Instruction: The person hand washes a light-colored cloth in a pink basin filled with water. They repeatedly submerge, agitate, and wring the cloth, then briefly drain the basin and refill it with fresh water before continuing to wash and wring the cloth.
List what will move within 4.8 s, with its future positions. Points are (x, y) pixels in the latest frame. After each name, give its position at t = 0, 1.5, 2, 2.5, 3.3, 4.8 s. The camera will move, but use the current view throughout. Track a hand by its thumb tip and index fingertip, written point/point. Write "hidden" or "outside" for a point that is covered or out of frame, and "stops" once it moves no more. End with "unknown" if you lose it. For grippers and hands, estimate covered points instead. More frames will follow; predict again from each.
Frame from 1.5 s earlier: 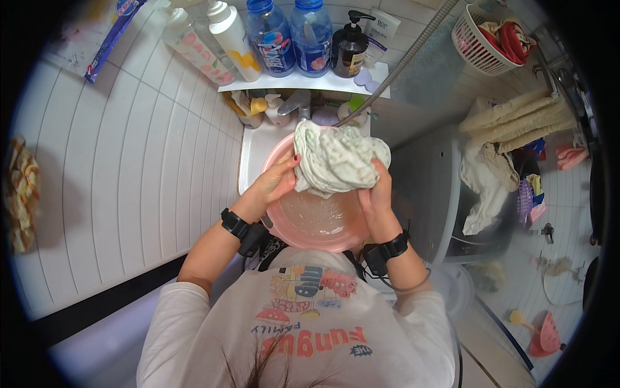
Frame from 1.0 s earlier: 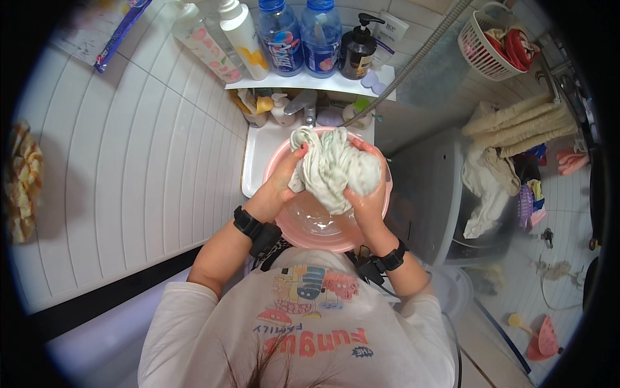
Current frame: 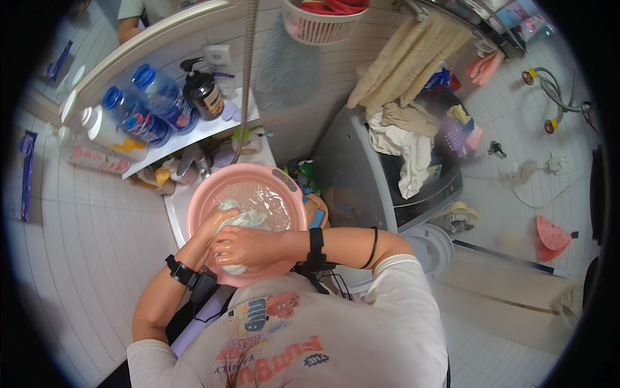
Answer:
light patterned cloth: (238, 233) (227, 236) (223, 223) (227, 220) (243, 222) (208, 227)
pink plastic basin: (248, 221) (248, 221) (248, 221) (248, 221) (248, 221) (260, 212)
left hand: (237, 208)/(237, 216) (220, 196)/(227, 200) (200, 201)/(219, 197) (204, 201)/(212, 192) (226, 196)/(231, 189) (187, 219)/(202, 211)
right hand: (235, 264)/(226, 264) (229, 198)/(217, 208) (243, 194)/(229, 192) (223, 196)/(228, 182) (248, 180)/(241, 181) (309, 212)/(310, 209)

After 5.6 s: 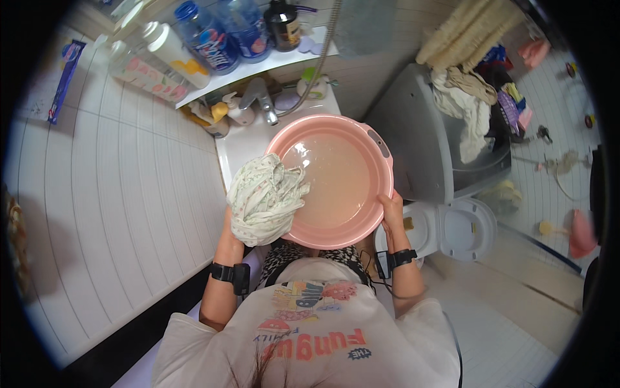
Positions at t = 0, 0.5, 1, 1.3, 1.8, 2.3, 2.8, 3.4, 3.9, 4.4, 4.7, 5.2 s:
light patterned cloth: (265, 199) (343, 224) (382, 241) (379, 247) (377, 252) (384, 264) (389, 260) (394, 254) (383, 230) (355, 212) (268, 193) (192, 185)
pink plastic basin: (329, 181) (397, 233) (410, 263) (401, 272) (403, 280) (420, 287) (447, 279) (459, 273) (456, 273) (448, 259) (375, 242) (273, 187)
left hand: (237, 194)/(252, 189) (316, 211)/(324, 205) (386, 223)/(390, 233) (383, 232)/(382, 242) (380, 236)/(378, 245) (385, 249)/(385, 259) unknown
right hand: (378, 195)/(377, 184) (417, 261)/(419, 250) (420, 287)/(422, 279) (412, 296)/(413, 291) (419, 303)/(418, 299) (449, 295)/(447, 299) (469, 274)/(465, 280) (464, 267)/(463, 275) (463, 273)/(461, 280) (475, 277)/(473, 272) (432, 243)/(429, 238) (328, 180)/(326, 184)

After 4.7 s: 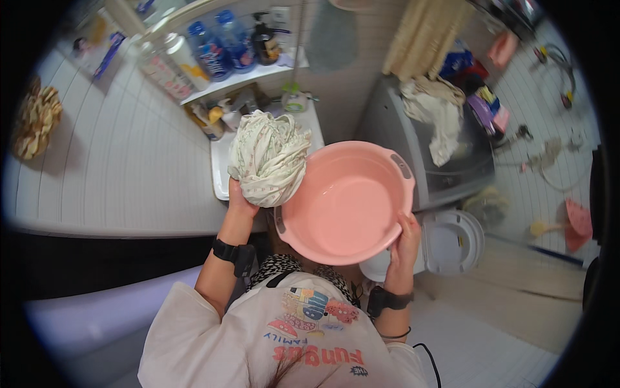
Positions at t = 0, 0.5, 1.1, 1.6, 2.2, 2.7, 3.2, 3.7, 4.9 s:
light patterned cloth: (268, 158) (216, 148) (232, 151) (245, 156) (251, 151) (250, 163) (253, 161) (272, 164) (288, 169)
pink plastic basin: (346, 203) (274, 163) (273, 152) stops
left hand: (237, 161)/(256, 150) (191, 162)/(207, 152) (218, 157)/(219, 150) (238, 148)/(233, 144) (245, 161)/(245, 147) (237, 165)/(235, 150) (239, 164)/(239, 150) (261, 155)/(263, 151) (285, 135)/(281, 140)
right hand: (400, 213)/(397, 210) (317, 163)/(316, 165) (302, 119)/(293, 123) (261, 107)/(252, 111) (289, 134)/(284, 137) (262, 139)/(259, 144) (263, 141)/(261, 148) (272, 141)/(278, 155) (294, 156)/(299, 158)

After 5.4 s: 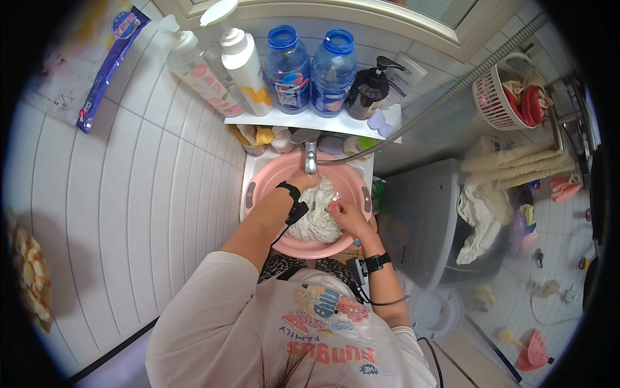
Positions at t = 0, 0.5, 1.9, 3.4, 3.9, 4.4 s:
light patterned cloth: (315, 210) (314, 210) (295, 209) (308, 196) (310, 212) (314, 202)
left hand: (315, 172)/(309, 173) (317, 174)/(312, 173) (283, 204)/(286, 184) (281, 180)/(288, 169) (270, 187)/(262, 191) (295, 213)/(284, 187)
right hand: (329, 209)/(331, 208) (329, 209)/(331, 208) (308, 199)/(308, 192) (340, 188)/(332, 170) (366, 191)/(365, 183) (340, 198)/(338, 181)

